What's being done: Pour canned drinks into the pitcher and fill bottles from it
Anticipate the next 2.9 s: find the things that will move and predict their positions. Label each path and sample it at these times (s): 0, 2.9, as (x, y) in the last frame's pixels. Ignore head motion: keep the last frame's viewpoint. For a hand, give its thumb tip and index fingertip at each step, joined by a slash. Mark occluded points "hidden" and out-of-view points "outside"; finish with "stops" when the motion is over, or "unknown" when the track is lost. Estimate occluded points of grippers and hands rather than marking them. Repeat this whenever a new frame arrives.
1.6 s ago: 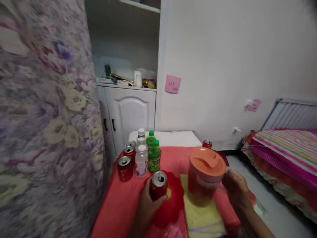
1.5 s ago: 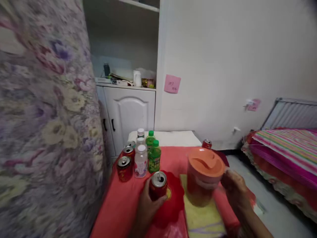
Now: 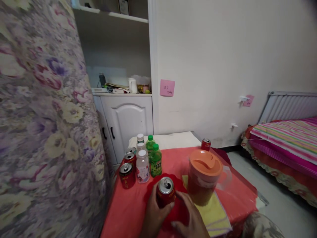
red drink can: (166, 192) (213, 148)
right hand: (176, 222)/(177, 194) (208, 155)/(212, 149)

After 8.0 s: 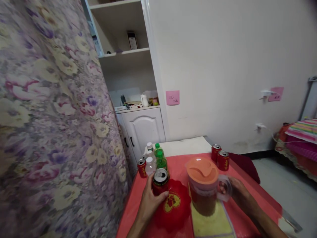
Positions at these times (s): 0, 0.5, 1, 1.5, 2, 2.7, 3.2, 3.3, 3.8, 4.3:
plastic pitcher with orange lid: (203, 185) (202, 184) (200, 188) (197, 193) (193, 197) (190, 197) stops
red can with black band: (160, 183) (168, 191) (166, 190) (166, 194) (169, 196) stops
left hand: (166, 191)/(157, 173) (173, 197)/(164, 180) (171, 199)/(164, 180) (170, 204)/(164, 183) (174, 206)/(168, 184) (175, 210)/(168, 185) stops
right hand: (229, 178)/(223, 187) (225, 180)/(225, 194) unknown

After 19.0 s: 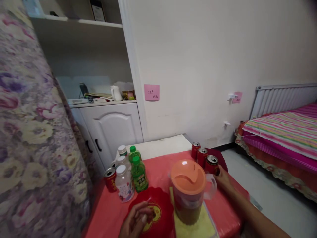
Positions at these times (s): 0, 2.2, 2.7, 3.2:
red drink can: (111, 180) hidden (102, 191) (98, 209)
right hand: (209, 172)/(210, 164) (204, 199)/(201, 195) (204, 200)/(202, 198) (205, 199)/(203, 200)

